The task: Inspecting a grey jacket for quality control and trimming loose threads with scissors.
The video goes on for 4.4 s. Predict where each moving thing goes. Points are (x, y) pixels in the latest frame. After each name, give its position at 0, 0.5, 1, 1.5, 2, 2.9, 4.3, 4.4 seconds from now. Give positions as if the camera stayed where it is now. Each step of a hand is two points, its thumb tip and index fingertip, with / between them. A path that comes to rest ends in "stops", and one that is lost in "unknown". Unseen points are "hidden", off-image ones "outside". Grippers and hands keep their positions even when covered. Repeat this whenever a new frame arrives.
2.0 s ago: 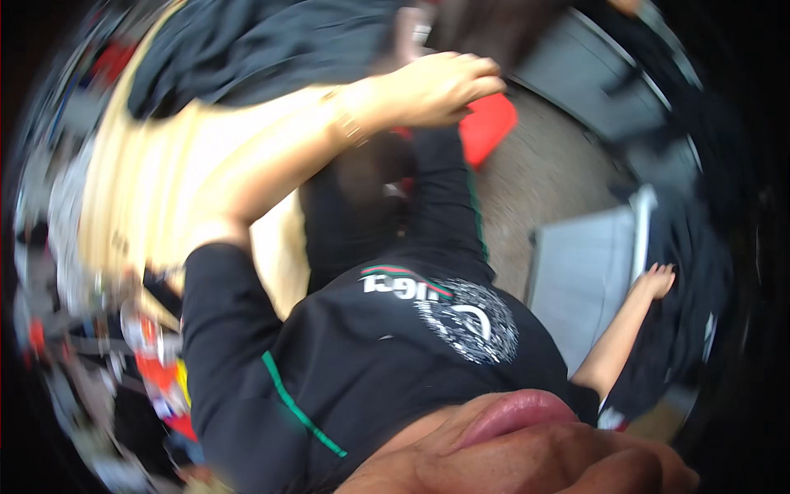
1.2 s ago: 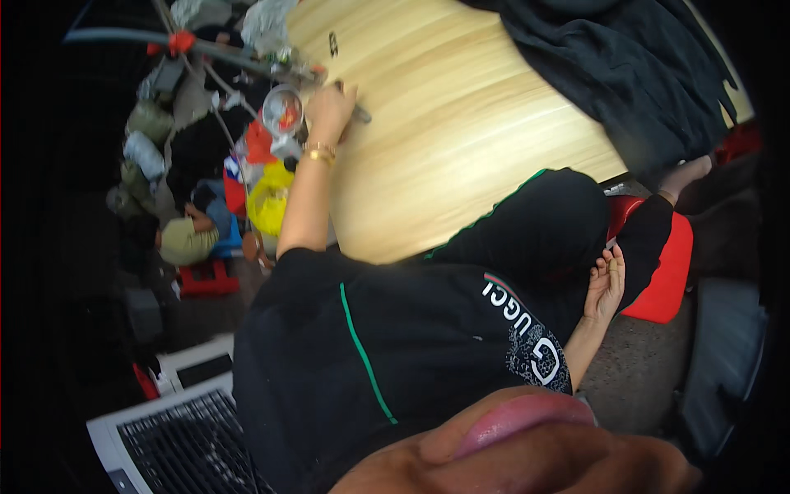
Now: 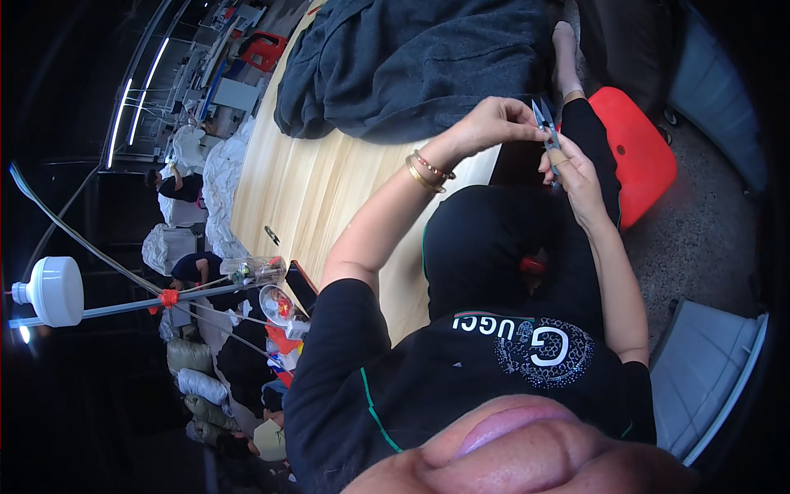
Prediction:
small metal thread snips: (548, 136) (570, 185) (577, 200) (583, 199) (590, 189) (632, 195) (497, 37) (490, 43)
dark grey buttoned jacket: (420, 68) (420, 68) (428, 49) (418, 56) (332, 127) (410, 169) (465, 157) (462, 162)
left hand: (535, 132)/(530, 126) (348, 40)/(317, 33) (354, 43)/(323, 32) (373, 49)/(355, 38) (200, 151)/(205, 140) (360, 126)/(369, 125) (387, 217)/(381, 213) (389, 217)/(384, 213)
right hand: (553, 154)/(540, 136) (572, 195)/(562, 178) (569, 201)/(567, 202) (569, 197)/(572, 220) (582, 176)/(572, 200) (625, 177)/(609, 199) (479, 42)/(485, 52) (479, 46)/(486, 57)

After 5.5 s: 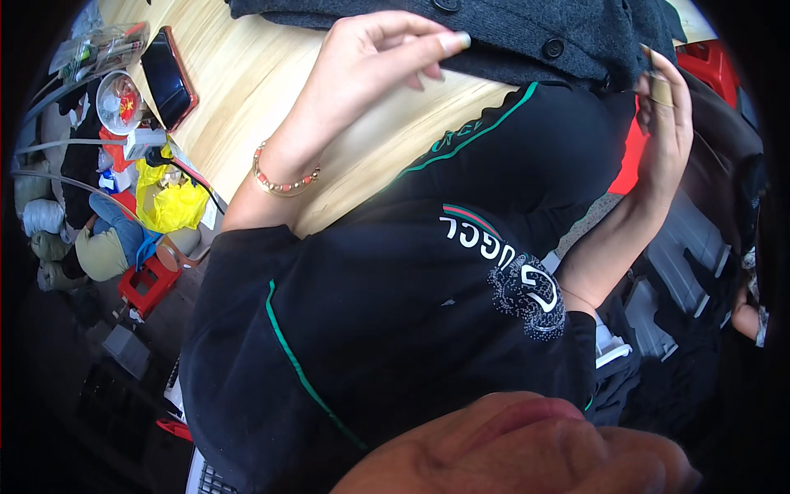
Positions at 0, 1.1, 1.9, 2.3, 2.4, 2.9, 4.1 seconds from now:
small metal thread snips: (649, 72) (521, 6) (596, 60) (625, 89) (618, 91) (609, 82) (654, 156)
dark grey buttoned jacket: (518, 35) (508, 11) (483, 18) (449, 7) (454, 4) (444, 0) outside
left hand: (444, 40)/(446, 54) (443, 9)/(460, 35) (456, 32)/(472, 43) (536, 51)/(521, 66) (549, 46)/(539, 62) (557, 33)/(570, 54) (589, 69)/(581, 91)
right hand: (656, 86)/(649, 54) (532, 31)/outside (577, 16)/outside (641, 132)/(663, 117) (619, 114)/(639, 93) (603, 93)/(619, 64) (653, 175)/(672, 162)

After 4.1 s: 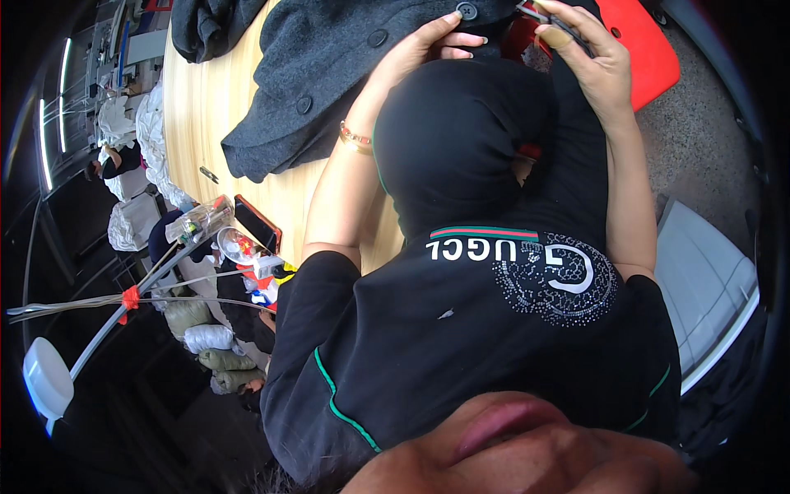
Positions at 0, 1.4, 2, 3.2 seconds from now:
small metal thread snips: (549, 21) (531, 28) (511, 20) outside
dark grey buttoned jacket: (339, 64) (308, 84) stops
left hand: (454, 24)/(476, 44) (425, 12)/(381, 1) outside outside
right hand: (575, 38)/(568, 1) (529, 39)/(522, 13) (512, 32)/(504, 1) (492, 5)/outside

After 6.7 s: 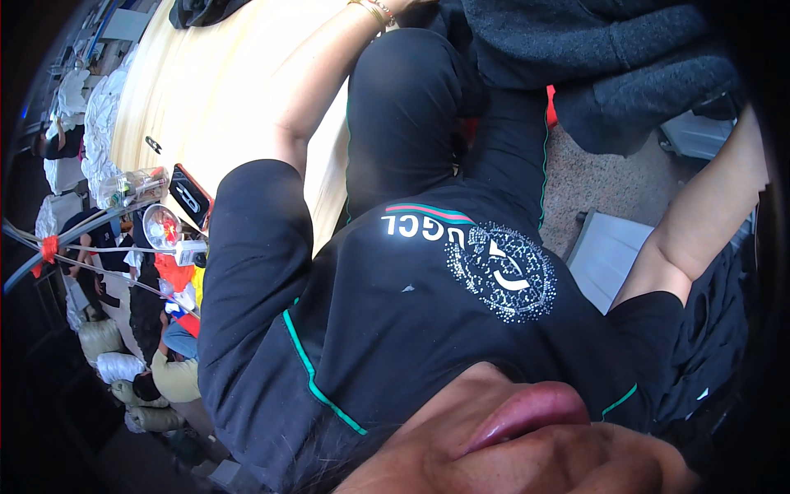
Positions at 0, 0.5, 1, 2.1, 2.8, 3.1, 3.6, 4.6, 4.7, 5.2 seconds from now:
dark grey buttoned jacket: (592, 56) (574, 67) (569, 54) (559, 57) (564, 67) (559, 70) (553, 73) (558, 79) (558, 80) (556, 72)

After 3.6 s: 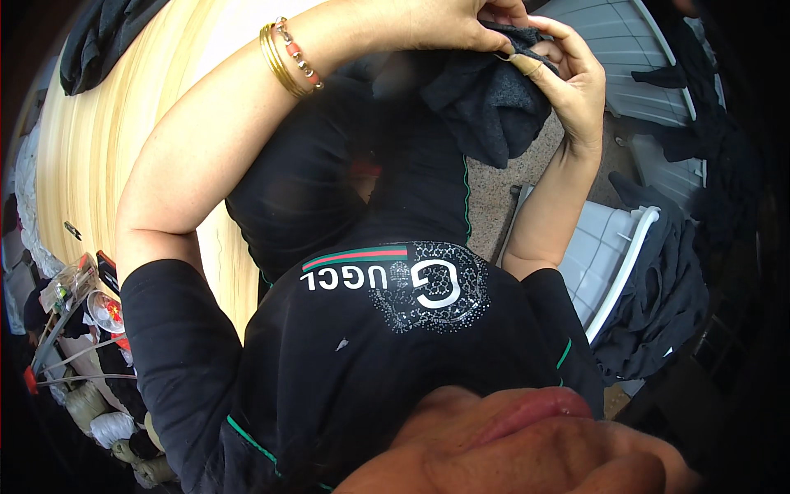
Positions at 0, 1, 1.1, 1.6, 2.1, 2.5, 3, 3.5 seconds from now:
dark grey buttoned jacket: (475, 89) (481, 95) (481, 98) (479, 79) (448, 68) (454, 67) (461, 88) (469, 88)
left hand: (503, 42)/(511, 21) (509, 46)/(514, 32) (509, 46)/(513, 31) (465, 23)/(456, 20) outside outside (551, 13)/(526, 27) (539, 39)/(539, 45)
right hand: (515, 59)/(521, 20) (526, 63)/(539, 44) (525, 63)/(538, 45) (559, 48)/(572, 38) (514, 124)/(515, 115) (527, 132)/(531, 116) (542, 101)/(543, 89) (541, 68)/(554, 58)

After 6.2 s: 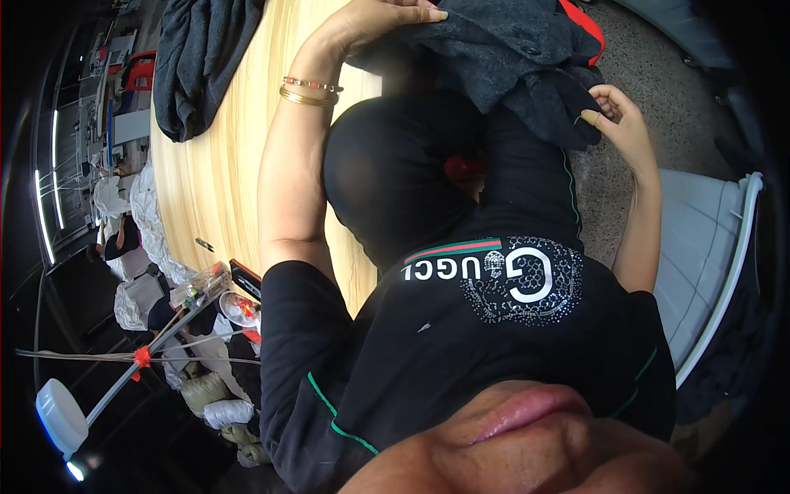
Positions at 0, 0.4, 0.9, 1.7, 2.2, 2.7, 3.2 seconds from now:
dark grey buttoned jacket: (506, 59) (522, 59) (504, 76) (514, 83) (502, 82) (495, 78) (508, 75)
left hand: (436, 8)/(435, 19) outside outside/(526, 1) (509, 12)/outside (483, 19)/outside (478, 14)/outside (490, 2)/outside
right hand: (587, 115)/(587, 100) (624, 94)/(626, 79) (568, 69)/(552, 55) (537, 19)/outside (515, 26)/outside (521, 21)/outside (515, 6)/outside

